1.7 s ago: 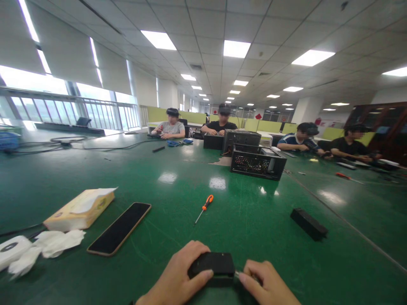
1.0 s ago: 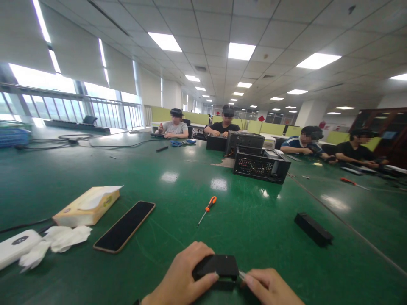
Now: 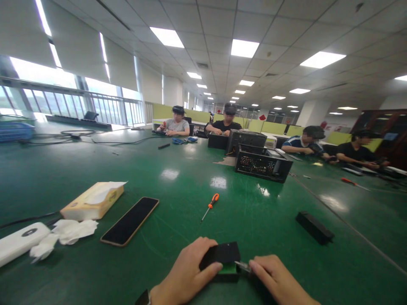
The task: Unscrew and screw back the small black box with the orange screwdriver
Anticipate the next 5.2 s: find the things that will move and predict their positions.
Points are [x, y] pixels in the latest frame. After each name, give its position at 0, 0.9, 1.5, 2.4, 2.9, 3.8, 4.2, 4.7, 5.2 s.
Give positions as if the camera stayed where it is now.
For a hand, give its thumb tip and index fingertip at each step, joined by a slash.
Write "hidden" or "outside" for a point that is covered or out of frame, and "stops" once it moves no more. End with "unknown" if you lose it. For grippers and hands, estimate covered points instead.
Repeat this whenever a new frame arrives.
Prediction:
small black box: [221, 260] [225, 263] [278, 216] [282, 215] stops
small black box: [314, 228] [314, 228] [314, 228] [304, 214] [230, 269] stops
orange-handled screwdriver: [211, 206] [211, 206] [211, 206] [211, 206] [211, 206] [211, 206] [210, 206] [247, 207] [260, 231]
clear-handled tester screwdriver: [247, 268] [255, 247] stops
left hand: [220, 263]/[220, 250] [224, 277]/[225, 255] [216, 251]/[217, 241] [216, 254]/[218, 240] [223, 284]/[220, 257] [220, 276]/[221, 259] [223, 276]/[221, 258] [226, 284]/[222, 257] [225, 278]/[224, 259]
right hand: [247, 261]/[257, 285] [227, 280]/[225, 250] [279, 218]/[285, 216] [302, 218]/[311, 214] [251, 253]/[246, 240] [227, 210]/[228, 212] [212, 203]/[214, 200] [245, 200]/[243, 207] [259, 230]/[257, 233]

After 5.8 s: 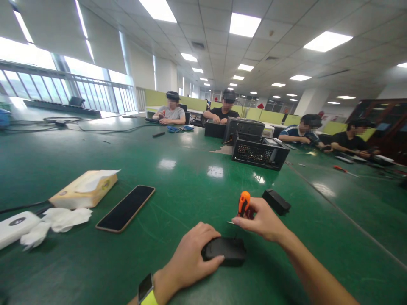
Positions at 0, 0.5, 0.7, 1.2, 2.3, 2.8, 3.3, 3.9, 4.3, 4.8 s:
orange-handled screwdriver: [241, 214] [247, 217] [248, 217] [249, 216] [258, 221] [256, 219] [257, 222] [249, 229] stops
right hand: [233, 220]/[239, 221] [240, 228]/[244, 226] [238, 226]/[247, 224] [239, 226]/[244, 222] [255, 217]/[250, 203] [258, 217]/[249, 202] [256, 220]/[248, 200] [248, 222]/[249, 218] stops

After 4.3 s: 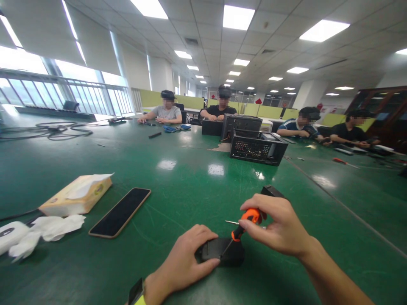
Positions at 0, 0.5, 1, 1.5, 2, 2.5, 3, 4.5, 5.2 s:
orange-handled screwdriver: [238, 233] [239, 232] [239, 235] [242, 239] [241, 233] [241, 234] [240, 236] [247, 242] [242, 237]
right hand: [242, 222]/[242, 215] [241, 224]/[244, 218] [243, 226]/[245, 220] [243, 236]/[240, 218] [244, 223]/[246, 219] [245, 224]/[246, 219] [246, 229]/[241, 218] [248, 241]/[241, 221] [252, 231]/[239, 219]

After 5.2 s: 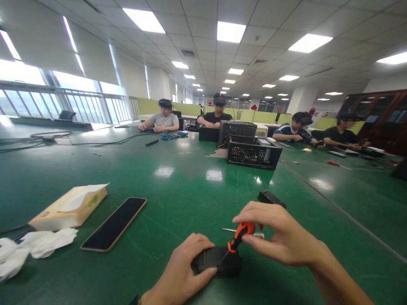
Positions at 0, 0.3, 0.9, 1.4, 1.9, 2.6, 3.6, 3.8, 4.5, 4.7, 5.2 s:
small black box: [219, 262] [219, 262] [218, 261] [218, 261] [215, 264] [220, 260] [218, 261] [219, 259] [219, 263] [221, 263] [304, 207]
orange-handled screwdriver: [234, 245] [234, 244] [234, 243] [234, 223] [239, 219] [238, 213] stops
clear-handled tester screwdriver: [244, 233] [244, 233] [244, 233] [244, 233] [244, 233] [265, 247] [249, 262] [248, 261] [253, 249] stops
left hand: [216, 270]/[218, 254] [216, 270]/[217, 253] [215, 269]/[217, 252] [214, 270]/[217, 251] [215, 271]/[219, 253] [215, 267]/[219, 252] [215, 267]/[218, 250] [213, 266]/[215, 248] [212, 273]/[217, 251] [214, 275]/[217, 244] [208, 251]/[210, 242]
right hand: [246, 238]/[233, 226] [245, 240]/[234, 223] [248, 240]/[236, 222] [243, 212]/[241, 206] [250, 223]/[251, 220] [277, 245]/[275, 251] [253, 264]/[256, 269] [253, 271]/[254, 268] [229, 282]/[224, 243] [226, 281]/[223, 254] [307, 204]/[315, 207]

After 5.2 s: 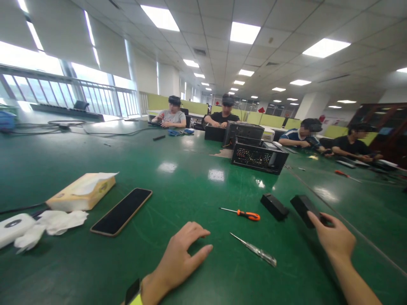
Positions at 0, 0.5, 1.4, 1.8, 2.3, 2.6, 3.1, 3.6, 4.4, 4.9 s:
small black box: [275, 207] [276, 207] [220, 256] [217, 259] [217, 257] stops
orange-handled screwdriver: [240, 213] [240, 213] [240, 213] [240, 213] [260, 219] [266, 239] [256, 234] [256, 233] [247, 228] [242, 231]
left hand: [209, 246]/[212, 238] [210, 244]/[212, 240] [216, 270]/[215, 244] [219, 270]/[216, 243] [218, 265]/[217, 248] [219, 266]/[217, 247] [219, 269]/[217, 247] [224, 273]/[217, 246] [223, 274]/[215, 246] [223, 281]/[215, 248]
right hand: [311, 211]/[319, 215] [282, 209]/[289, 205] [235, 266]/[230, 236] [253, 220]/[252, 208] [274, 215]/[270, 223] [277, 224]/[275, 231] [270, 225]/[266, 227] [270, 227]/[267, 226] [252, 218]/[247, 210] [248, 216]/[251, 219]

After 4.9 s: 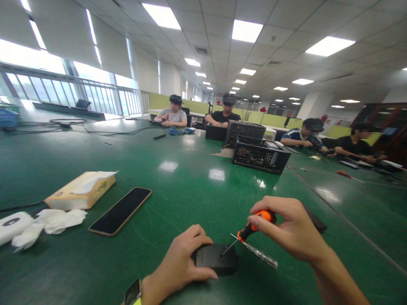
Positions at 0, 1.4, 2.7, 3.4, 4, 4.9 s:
orange-handled screwdriver: [243, 235] [233, 245] [234, 247] [244, 216] [242, 219] [242, 219]
clear-handled tester screwdriver: [255, 251] [255, 251] [255, 251] [255, 251] [254, 250] [245, 255]
left hand: [222, 284]/[215, 249] [223, 278]/[215, 249] [222, 276]/[215, 249] [220, 279]/[215, 249] [217, 270]/[214, 249] [218, 272]/[215, 250]
right hand: [249, 218]/[252, 221] [247, 242]/[233, 226] [244, 240]/[235, 225] [255, 209]/[254, 213] [255, 253]/[256, 248] [245, 254]/[241, 260]

